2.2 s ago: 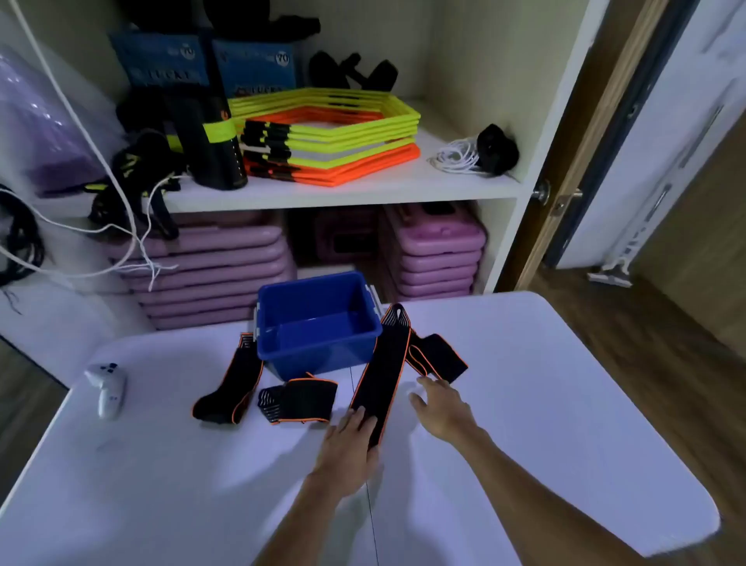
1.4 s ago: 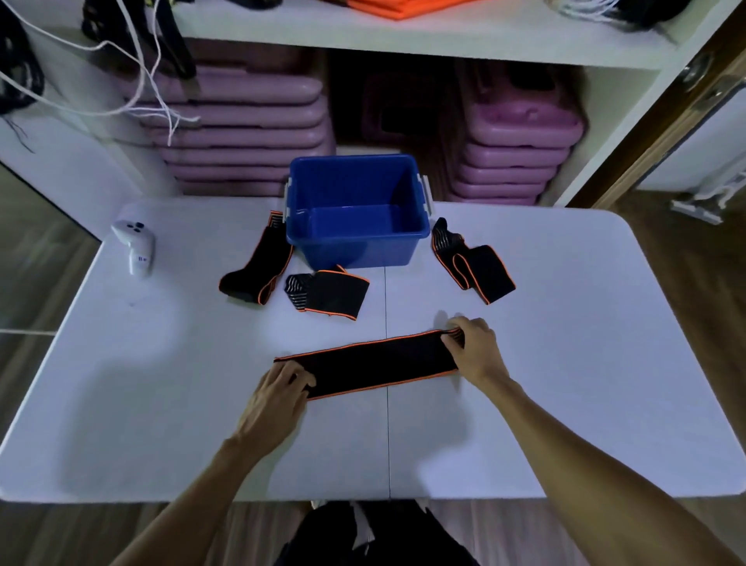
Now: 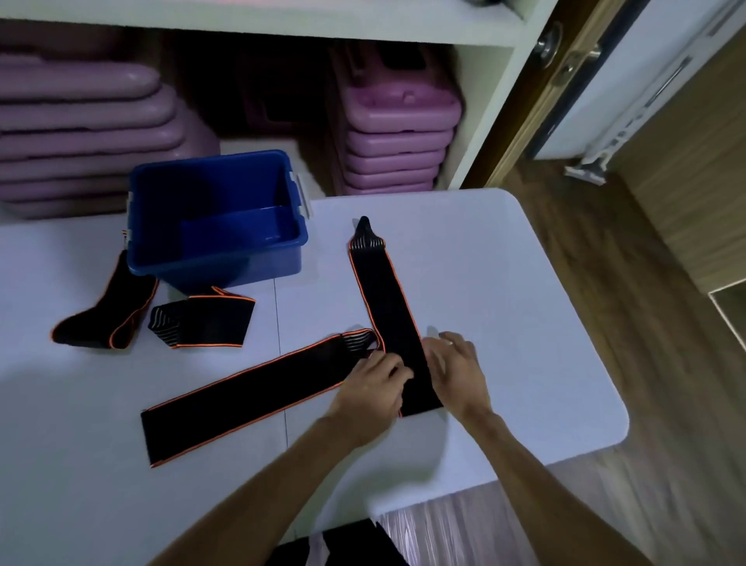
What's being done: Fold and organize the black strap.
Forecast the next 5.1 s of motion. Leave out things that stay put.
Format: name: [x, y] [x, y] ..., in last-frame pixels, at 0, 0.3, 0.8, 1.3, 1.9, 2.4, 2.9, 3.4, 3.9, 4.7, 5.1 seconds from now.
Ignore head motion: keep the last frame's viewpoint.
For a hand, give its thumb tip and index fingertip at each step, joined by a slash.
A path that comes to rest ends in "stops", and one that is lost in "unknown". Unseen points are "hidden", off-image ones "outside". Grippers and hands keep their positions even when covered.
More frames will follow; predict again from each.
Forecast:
black strap with orange edges: [256, 392] [256, 392] [256, 392] [256, 392] [273, 370] [247, 403] [258, 397] [249, 402] [245, 404] [248, 396] [157, 410]
black strap with orange edges: [390, 315] [402, 339] [357, 379] [339, 383] [279, 380] [250, 390] [261, 385] [254, 395] [250, 399] [260, 389] [177, 399]
left hand: [393, 389]/[401, 378] [409, 456]/[405, 424] [310, 472]/[311, 445] [256, 451]/[261, 440] [161, 423]/[157, 415] [145, 445]/[138, 432] [186, 473]/[181, 403] [164, 487]/[168, 417] [158, 504]/[162, 426] [208, 486]/[191, 470] [188, 510]/[163, 534]
right hand: [432, 355]/[426, 351] [450, 363]/[442, 366] [448, 309]/[421, 294] [436, 348]/[425, 326] [386, 294]/[385, 316] [355, 315]/[370, 329] [360, 314]/[371, 324] [367, 330]/[370, 314] [350, 323]/[348, 318] [316, 276]/[316, 270] [147, 263]/[140, 261]

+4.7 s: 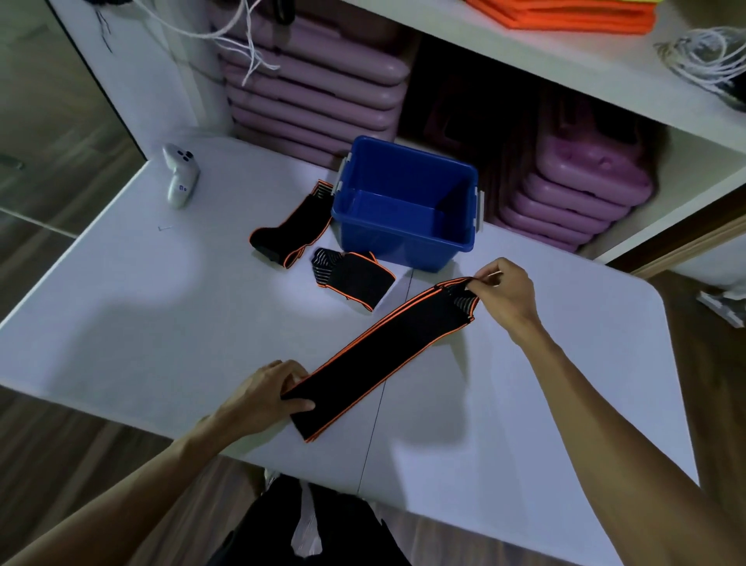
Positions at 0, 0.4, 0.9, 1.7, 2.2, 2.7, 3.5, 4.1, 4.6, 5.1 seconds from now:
black strap with orange edges: [379, 352] [319, 327] [232, 334] [223, 326] [221, 321] [220, 326] [221, 328] [215, 322] [209, 316] [210, 313]
black strap with orange edges: [379, 352] [318, 327] [228, 334] [220, 325] [219, 320] [217, 325] [220, 329] [214, 323] [207, 317] [209, 314]
left hand: [313, 407]/[303, 388] [290, 417]/[271, 425] [273, 399]/[272, 419] [159, 274]/[136, 281] [138, 278]/[135, 272] [137, 274]/[128, 270] [282, 410]/[271, 392] [277, 389]/[261, 379] [250, 362]/[242, 360] [253, 370]/[244, 363]
right hand: [472, 282]/[474, 277] [359, 212]/[356, 208] [152, 229]/[151, 228] [244, 402]/[261, 325] [263, 397]/[268, 350] [260, 408]/[266, 355] [305, 385]/[286, 363] [288, 363]/[283, 358] [259, 343]/[260, 346] [275, 373]/[265, 341]

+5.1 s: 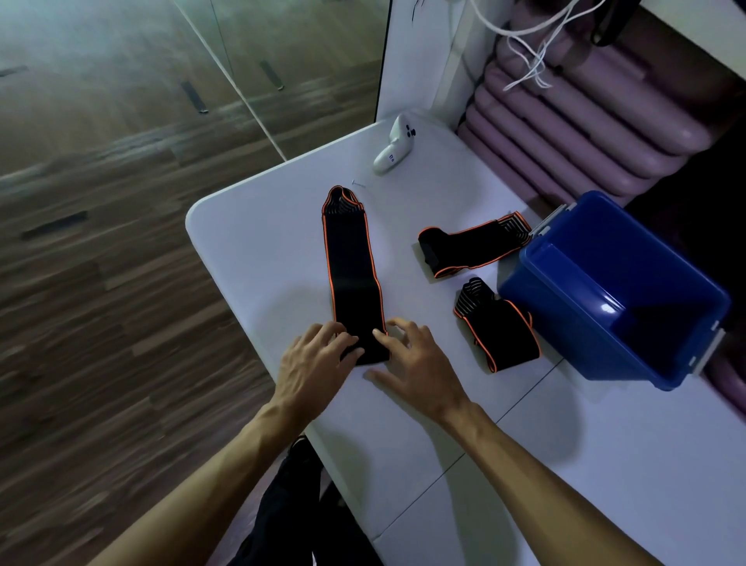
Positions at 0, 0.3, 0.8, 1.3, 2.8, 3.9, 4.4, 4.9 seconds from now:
black strap with orange edges: [352, 277] [350, 278] [356, 284] [357, 285] [364, 284] [357, 292] [351, 294] [351, 298]
black strap with orange edges: [352, 277] [350, 278] [356, 284] [357, 285] [364, 284] [357, 292] [351, 294] [351, 298]
left hand: [356, 351]/[352, 339] [347, 366]/[346, 336] [345, 333]/[339, 332] [347, 300]/[360, 274] [351, 300]/[340, 301] [352, 300]/[340, 293] [345, 289]/[330, 288] [343, 311]/[337, 291]
right hand: [372, 366]/[379, 330] [375, 358]/[377, 329] [368, 331]/[368, 318] [368, 331]/[367, 320] [374, 311]/[381, 304] [370, 303]/[375, 291] [362, 301]/[370, 294] [363, 307]/[371, 295]

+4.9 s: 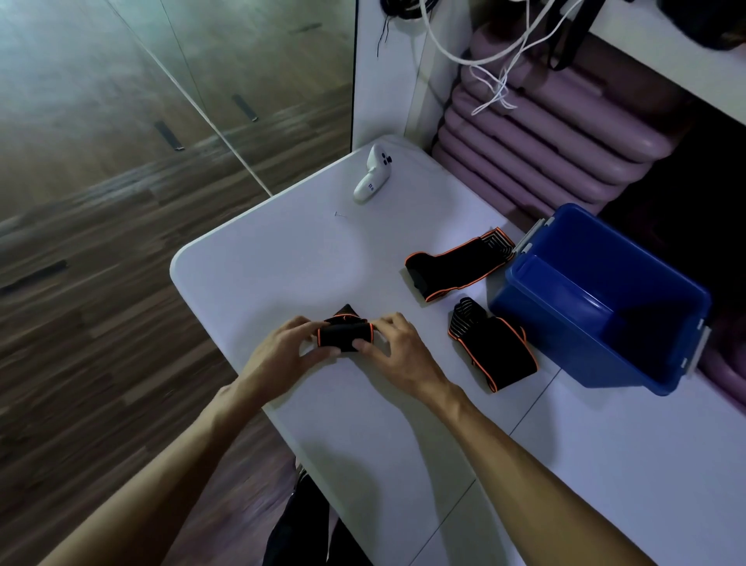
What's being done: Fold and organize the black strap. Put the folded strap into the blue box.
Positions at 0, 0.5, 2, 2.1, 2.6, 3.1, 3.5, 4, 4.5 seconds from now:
black strap with orange edges: [345, 333] [367, 341] [567, 395] stops
black strap with orange edges: [345, 333] [367, 341] [567, 395] stops
black strap with orange edges: [494, 345] [494, 345] [491, 350] [490, 347] [506, 352] [495, 357] [482, 348] [423, 375] [401, 370]
left hand: [338, 349]/[330, 327] [348, 365]/[358, 326] [505, 377]/[515, 348] [497, 374]/[510, 347] [490, 368]/[494, 338] [454, 376]/[456, 339] [432, 364]/[452, 348] [369, 297]/[365, 311] [337, 298]/[351, 275]
right hand: [358, 341]/[364, 327] [371, 363]/[393, 308] [573, 423]/[602, 397] [571, 424]/[601, 396] [567, 423]/[611, 399] [492, 407]/[521, 368] [476, 375]/[485, 360] [447, 372]/[454, 367] [443, 430]/[458, 405]

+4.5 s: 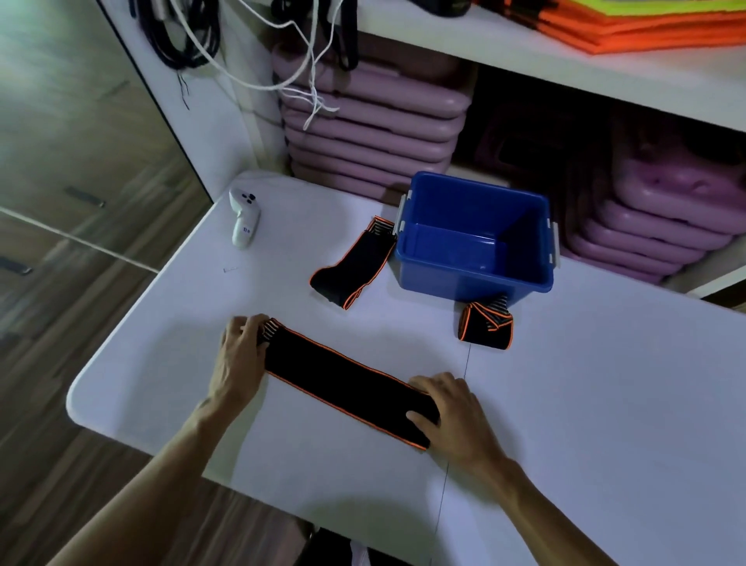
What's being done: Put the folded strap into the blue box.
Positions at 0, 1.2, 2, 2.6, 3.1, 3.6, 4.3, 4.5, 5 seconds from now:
black strap with orange edges: [347, 384] [336, 382] [336, 382] [336, 382] [327, 383] [328, 385] [329, 388] [317, 383] [326, 391]
black strap with orange edges: [356, 267] [376, 326] [367, 330] [335, 374] [330, 375] [330, 380] [333, 383] [317, 382] [323, 387]
left hand: [263, 350]/[265, 322] [335, 268]/[322, 244] [288, 274]/[284, 273] [239, 316]/[233, 307] [243, 309]/[242, 304] [281, 342]/[264, 313] [298, 361]/[298, 337] [354, 429]/[353, 398] [366, 459]/[355, 420]
right hand: [408, 413]/[411, 384] [408, 377]/[414, 346] [436, 369]/[424, 355] [418, 404]/[405, 391] [370, 456]/[400, 379] [372, 450]/[401, 381] [373, 472]/[394, 412] [384, 486]/[389, 424] [403, 469]/[386, 437]

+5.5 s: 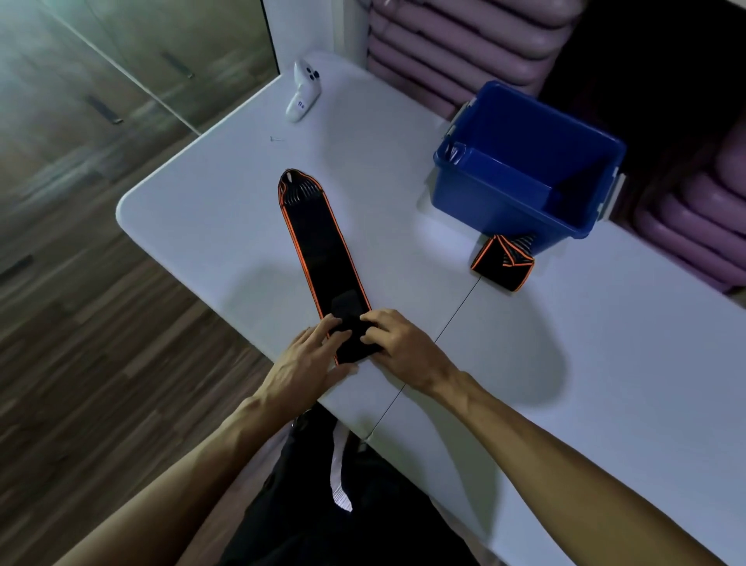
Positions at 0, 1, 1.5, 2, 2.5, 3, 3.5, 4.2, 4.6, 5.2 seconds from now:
black strap with orange edges: [325, 266] [324, 264] [321, 261] [320, 260] [321, 259] [315, 249] [314, 243] [317, 239] [318, 234] [316, 226]
black strap with orange edges: [325, 266] [324, 263] [322, 261] [321, 261] [323, 259] [318, 250] [317, 245] [320, 241] [322, 237] [320, 231]
left hand: [354, 366]/[345, 335] [350, 352]/[343, 341] [339, 341]/[340, 327] [339, 341]/[332, 340] [331, 342]/[330, 335] [324, 313]/[325, 307] [317, 297]/[314, 295] [317, 300]/[317, 289] [326, 281]/[324, 267] [318, 262]/[308, 250]
right hand: [374, 350]/[369, 339] [363, 354]/[360, 332] [357, 328]/[355, 324] [356, 325]/[356, 326] [368, 351]/[360, 313] [355, 308]/[351, 299] [344, 290]/[349, 288] [347, 300]/[346, 277] [344, 289]/[345, 277] [335, 258]/[338, 256]

